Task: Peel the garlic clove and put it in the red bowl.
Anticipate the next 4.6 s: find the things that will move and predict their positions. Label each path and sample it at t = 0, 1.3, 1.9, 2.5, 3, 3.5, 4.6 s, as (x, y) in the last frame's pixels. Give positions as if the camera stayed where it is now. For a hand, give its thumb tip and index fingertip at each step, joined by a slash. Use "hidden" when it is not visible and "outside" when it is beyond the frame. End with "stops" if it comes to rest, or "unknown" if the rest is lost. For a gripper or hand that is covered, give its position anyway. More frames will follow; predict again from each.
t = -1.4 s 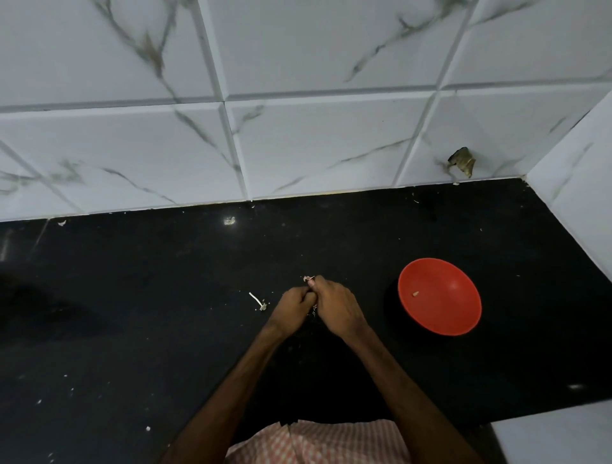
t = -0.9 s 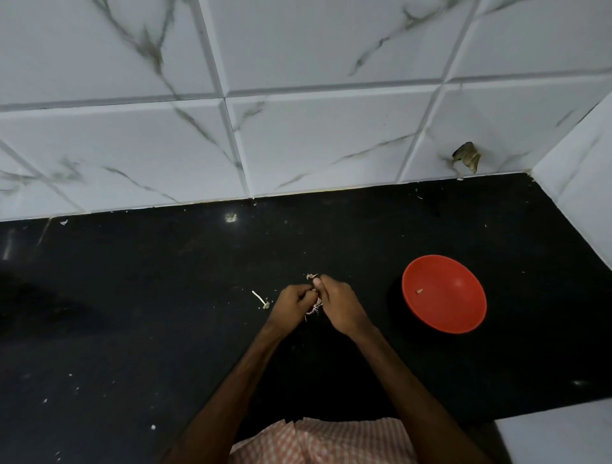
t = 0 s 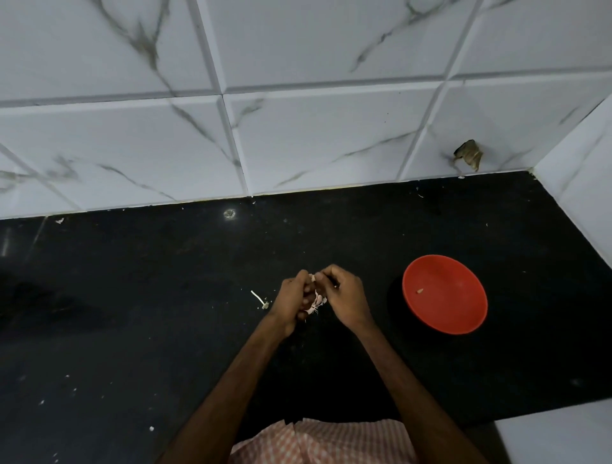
small slender garlic clove: (313, 277) (313, 274) (313, 271) (319, 271) (319, 265) (319, 266) (316, 259)
left hand: (309, 280)/(304, 292) (310, 273)/(304, 287) (311, 274)/(305, 289) (314, 272)/(312, 289) (316, 259)/(317, 284) (311, 258)/(319, 281) (312, 262)/(319, 272)
right hand: (319, 275)/(317, 281) (317, 273)/(312, 271) (316, 274)/(313, 268) (323, 271)/(321, 266) (323, 265)/(322, 263) stops

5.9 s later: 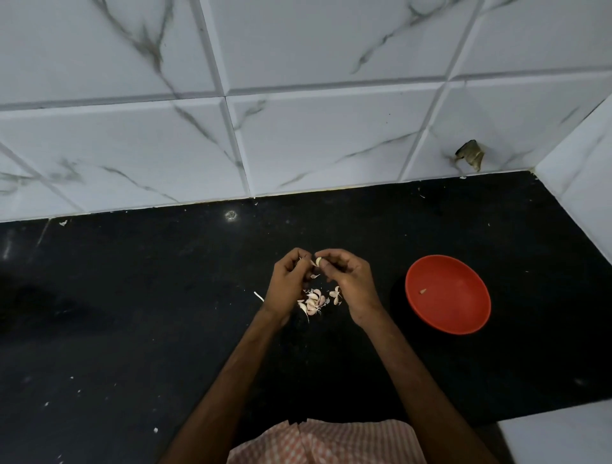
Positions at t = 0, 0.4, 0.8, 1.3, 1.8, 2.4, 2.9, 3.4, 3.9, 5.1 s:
right hand: (322, 264)/(316, 255) (328, 263)/(327, 256) (328, 263)/(328, 258) (323, 267)/(325, 265) (322, 271)/(325, 272) (324, 266)/(322, 268) (321, 263)/(324, 254) (329, 261)/(327, 257) (323, 266)/(326, 263) (319, 263)/(319, 258)

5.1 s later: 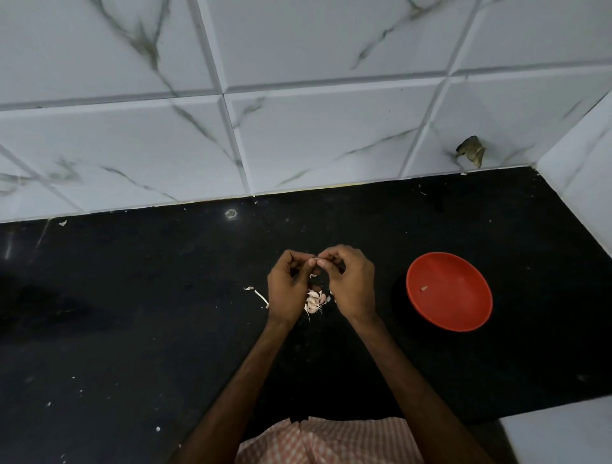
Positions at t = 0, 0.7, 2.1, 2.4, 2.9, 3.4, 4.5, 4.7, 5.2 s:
small slender garlic clove: (316, 259) (317, 262) (301, 283) (310, 286) (404, 275) hidden (423, 295) stops
left hand: (311, 261)/(311, 261) (316, 267)/(317, 261) (301, 288)/(301, 282) (310, 291)/(308, 286) (311, 288)/(309, 285) (312, 298)/(308, 295) (312, 289)/(315, 290) (316, 286)/(318, 288) (314, 287)/(312, 296)
right hand: (320, 261)/(319, 257) (325, 261)/(318, 264) (337, 287)/(327, 282) (320, 282)/(316, 279) (405, 284)/(405, 274) (428, 289)/(424, 277) (321, 291)/(320, 286) (323, 291)/(323, 281) (319, 286)/(317, 282)

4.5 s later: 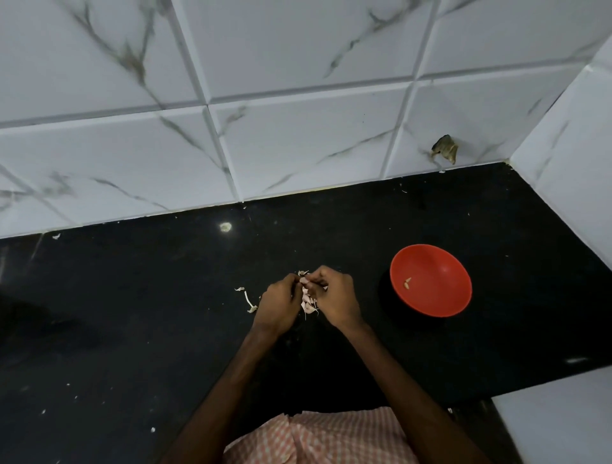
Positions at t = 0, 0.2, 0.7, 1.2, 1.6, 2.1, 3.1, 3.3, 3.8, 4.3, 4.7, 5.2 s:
plump garlic clove: (303, 280) (308, 277) (303, 279) (305, 280) (307, 284) (305, 274) (308, 274) (309, 274) (311, 275) (311, 268) (311, 265) (310, 262)
left hand: (299, 284)/(302, 285) (302, 281)/(305, 283) (301, 281)/(299, 291) (308, 279)/(303, 298) (309, 284)/(303, 304) (301, 277)/(314, 284) (296, 271)/(301, 269) (305, 270)/(305, 273) (306, 275)/(305, 281) (301, 265)/(306, 270) (304, 263)/(306, 270) (301, 261)/(305, 264)
right hand: (308, 285)/(307, 281) (310, 285)/(309, 275) (305, 280)/(304, 277) (308, 282)/(307, 282) (315, 286)/(308, 287) (309, 274)/(303, 275) (313, 269)/(308, 276) (313, 268)/(311, 274) (314, 266)/(309, 268) (314, 261)/(311, 263) stops

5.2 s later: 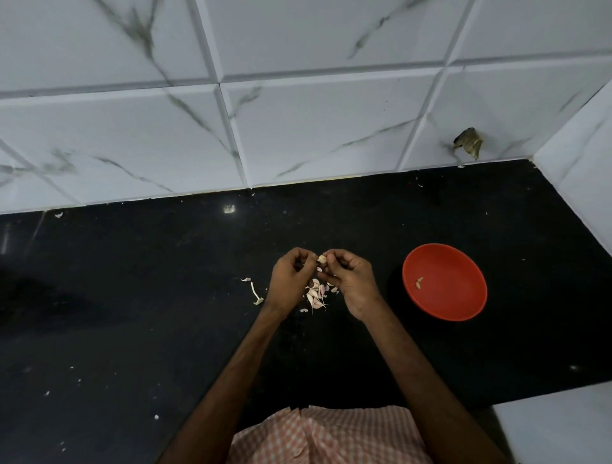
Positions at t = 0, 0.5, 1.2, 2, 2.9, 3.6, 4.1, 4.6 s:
left hand: (312, 257)/(317, 261) (314, 269)/(316, 257) (317, 262)/(316, 282) (315, 259)/(319, 280) (309, 267)/(314, 288) (314, 260)/(309, 279) (314, 257)/(316, 275) (310, 260)/(313, 280)
right hand: (327, 259)/(321, 256) (329, 258)/(326, 255) (318, 259)/(320, 269) (323, 250)/(324, 272) (312, 261)/(314, 280) (318, 255)/(315, 276) (320, 252)/(320, 277) (318, 253)/(319, 281)

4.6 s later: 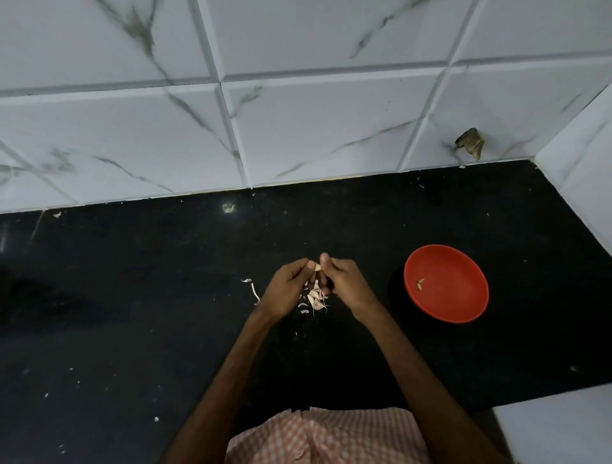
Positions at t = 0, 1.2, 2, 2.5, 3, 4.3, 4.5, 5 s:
plump garlic clove: (318, 267) (318, 260) (304, 253) (308, 252) (318, 259) (315, 257) (323, 257) (425, 280)
left hand: (312, 262)/(314, 282) (310, 258)/(313, 258) (298, 251)/(308, 256) (305, 250)/(313, 254) (311, 259)/(318, 260) (311, 261)/(314, 259) (313, 260)/(321, 261) (363, 277)/(362, 285)
right hand: (320, 255)/(321, 283) (321, 257)/(317, 264) (323, 253)/(317, 260) (317, 261)/(315, 254) (324, 261)/(322, 258) (321, 256)/(319, 251) (330, 254)/(329, 254) (427, 282)/(429, 275)

